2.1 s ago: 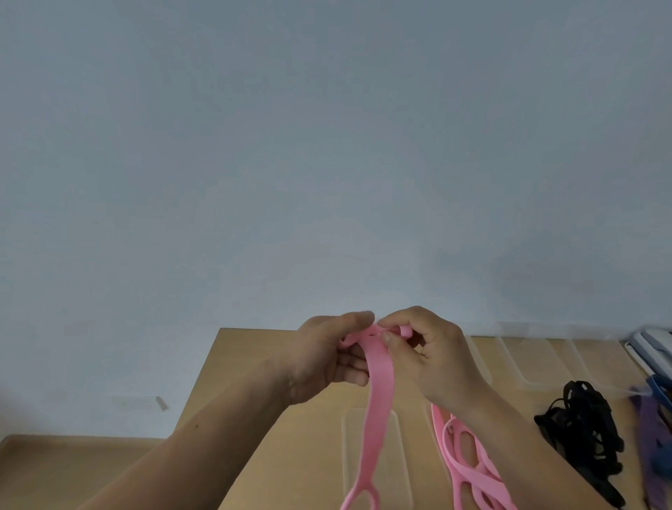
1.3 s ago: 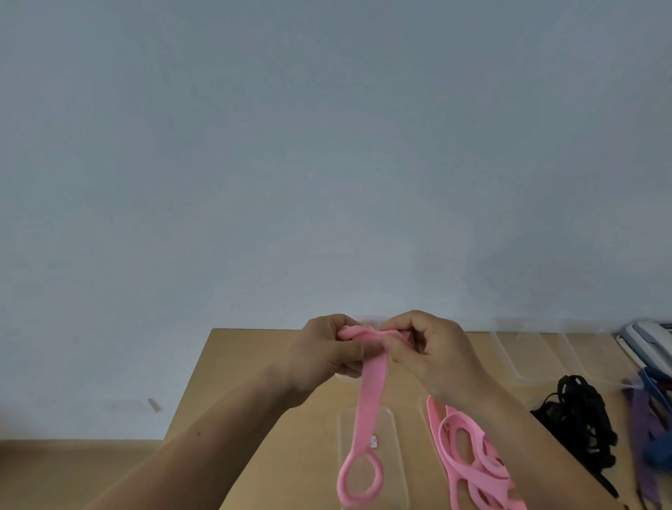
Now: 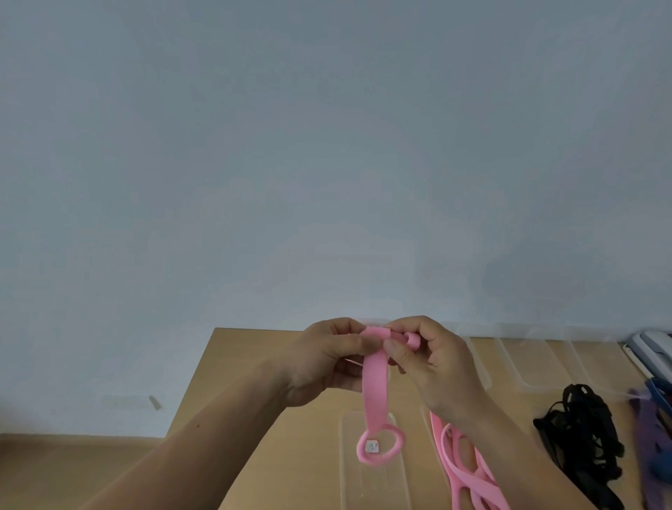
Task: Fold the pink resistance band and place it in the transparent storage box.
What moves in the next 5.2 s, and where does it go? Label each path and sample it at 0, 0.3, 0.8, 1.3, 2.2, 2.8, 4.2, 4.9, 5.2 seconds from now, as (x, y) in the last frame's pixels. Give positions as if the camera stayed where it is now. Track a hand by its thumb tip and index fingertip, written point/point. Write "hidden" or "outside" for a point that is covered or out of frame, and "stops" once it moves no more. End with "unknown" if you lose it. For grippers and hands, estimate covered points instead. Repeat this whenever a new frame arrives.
left hand: (383, 345)/(386, 344) (377, 336)/(392, 343) (378, 359)/(371, 328) (380, 353)/(388, 354) (381, 363)/(373, 338) (385, 343)/(386, 358) (374, 362)/(368, 340) (369, 356)/(380, 367) (373, 365)/(379, 359)
right hand: (386, 343)/(386, 334) (384, 350)/(385, 340) (377, 347)/(374, 341) (383, 347)/(382, 331) (386, 350)/(383, 343) (380, 356)/(380, 342) (383, 348)/(381, 330) (377, 357)/(379, 339) (368, 379)/(377, 347)

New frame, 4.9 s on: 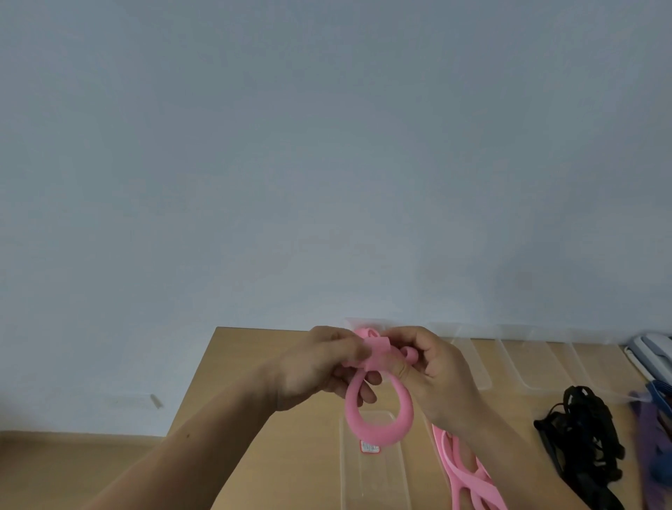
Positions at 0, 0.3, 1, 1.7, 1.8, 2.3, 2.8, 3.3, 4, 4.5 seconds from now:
pink resistance band: (377, 365) (377, 368) (380, 358) (384, 357) (385, 360) (370, 344) (348, 348) (355, 356) (367, 354) (361, 367)
left hand: (371, 354)/(382, 366) (375, 364)/(381, 358) (375, 372)/(375, 326) (380, 341)/(382, 358) (379, 346)/(384, 362) (373, 364)/(373, 335) (344, 360)/(346, 335) (342, 358)/(339, 357) (359, 356)/(356, 344) (356, 366)/(358, 359)
right hand: (379, 356)/(381, 338) (370, 378)/(379, 346) (376, 361)/(381, 344) (377, 362)/(380, 340) (375, 372)/(380, 343) (376, 351)/(381, 335) (352, 345)/(354, 349) (361, 357)/(363, 345) (371, 351)/(372, 350) (359, 359)/(371, 373)

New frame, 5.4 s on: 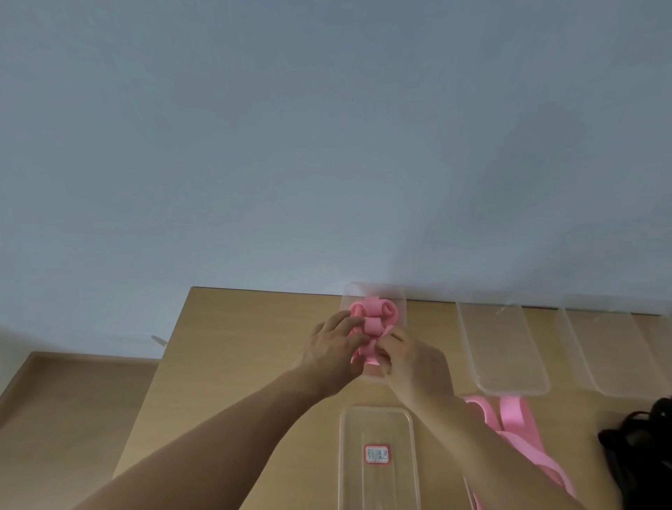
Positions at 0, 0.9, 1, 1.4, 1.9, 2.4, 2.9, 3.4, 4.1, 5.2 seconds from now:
pink resistance band: (371, 352) (377, 365) stops
transparent lid with label: (379, 470) (379, 470) (379, 470) (377, 471) (365, 420) (368, 335) (377, 349) (378, 349) (377, 348) (377, 334)
left hand: (365, 352)/(370, 333) (355, 369)/(367, 346) (347, 392)/(358, 374) (337, 423)/(339, 404) (323, 380)/(326, 392) (333, 304)/(332, 315) (344, 315)/(345, 319) (396, 349)/(374, 302) (390, 338)/(372, 299) (385, 323)/(374, 287)
right hand: (379, 364)/(383, 362) (392, 404)/(397, 396) (381, 427)/(405, 412) (353, 460)/(414, 438) (384, 397)/(388, 388) (388, 300)/(402, 306) (390, 314)/(405, 336) (399, 303)/(402, 326) (402, 334)/(399, 347) (399, 373)/(403, 365)

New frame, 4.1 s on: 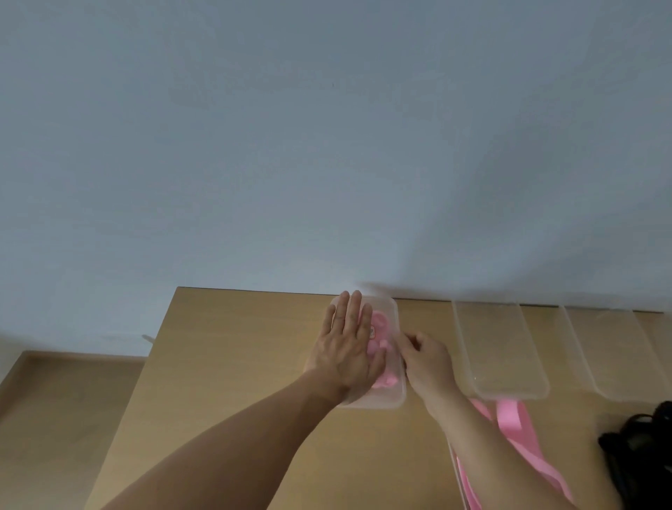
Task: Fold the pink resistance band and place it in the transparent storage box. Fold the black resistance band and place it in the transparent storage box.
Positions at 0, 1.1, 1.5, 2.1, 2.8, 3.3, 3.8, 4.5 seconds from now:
transparent lid with label: (370, 350) (370, 336) (365, 333) stops
pink resistance band: (525, 447) (525, 447) (525, 447) (525, 447) (507, 451) (504, 451) (539, 462) (578, 491)
left hand: (382, 341)/(364, 299) (377, 324)/(366, 286) (369, 331)/(357, 293) (426, 371)/(431, 342) (520, 486)/(517, 437) (568, 486)/(560, 431) (585, 457)/(578, 471) outside
right hand: (395, 336)/(393, 349) (392, 377)/(396, 368) (388, 370)/(392, 368) (492, 386)/(485, 378) (558, 496)/(563, 490) (558, 483)/(561, 483) (635, 458)/(642, 452) outside

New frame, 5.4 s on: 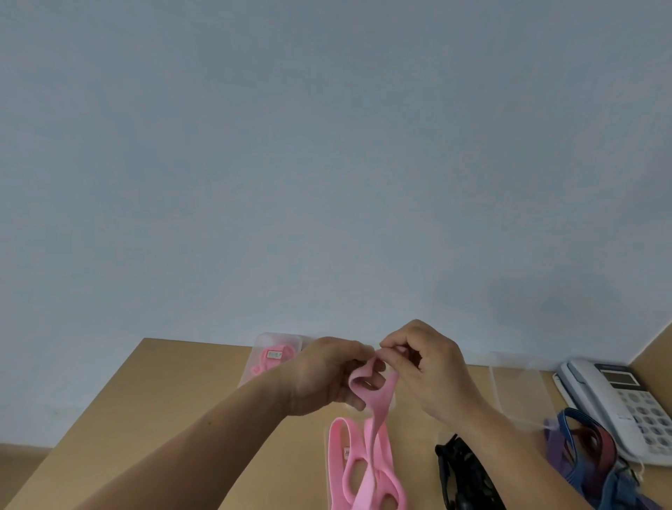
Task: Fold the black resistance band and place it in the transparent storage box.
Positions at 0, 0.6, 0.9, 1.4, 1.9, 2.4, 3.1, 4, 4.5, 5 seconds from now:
pink resistance band: (375, 431) (357, 427) (380, 428) (369, 421) (381, 413) (372, 411) (380, 410) (373, 409) stops
left hand: (375, 352)/(386, 371) (384, 351)/(384, 347) (383, 377)/(377, 358) (362, 346)/(377, 372) (371, 345)/(375, 373) (379, 365)/(390, 362) (379, 358)/(376, 366) (379, 367)/(372, 351) (380, 365)/(372, 367) (380, 367)/(378, 358)
right hand: (382, 353)/(382, 353) (385, 349)/(386, 368) (382, 339)/(382, 330) (389, 339)/(383, 364) (383, 346)/(385, 354) (376, 360)/(386, 354) (382, 355)/(387, 357) (383, 351)/(380, 354) (379, 362)/(379, 354) (389, 370)/(386, 360)

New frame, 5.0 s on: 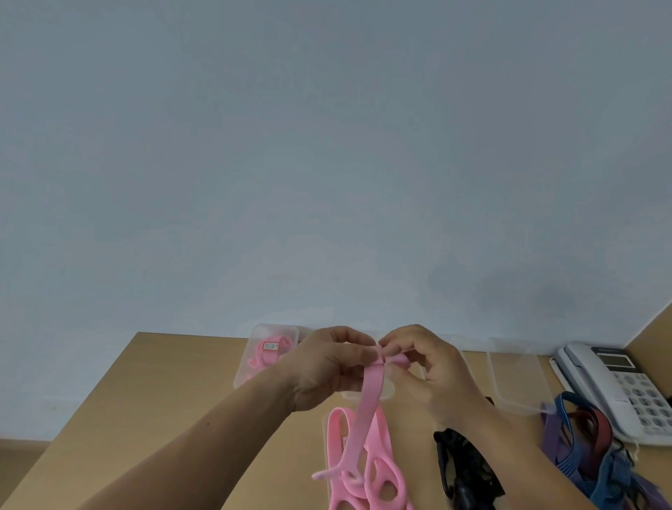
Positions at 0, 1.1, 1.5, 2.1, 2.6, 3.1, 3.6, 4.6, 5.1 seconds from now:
pink resistance band: (370, 400) (367, 401) (373, 395) (372, 395) (371, 375) (374, 384) (372, 391) (370, 390) (371, 385)
left hand: (377, 359)/(375, 350) (379, 364)/(380, 364) (376, 370)/(368, 342) (376, 353)/(379, 364) (376, 362)/(369, 342) (380, 373)/(370, 361) (375, 369)/(373, 355) (384, 381)/(385, 384) (375, 373)/(373, 357)
right hand: (387, 363)/(384, 353) (376, 371)/(378, 358) (379, 352)/(377, 347) (374, 367)/(377, 352) (380, 348)/(377, 350) (374, 356)/(376, 355) (378, 375)/(375, 344) (374, 362)/(371, 358) (376, 370)/(376, 349)

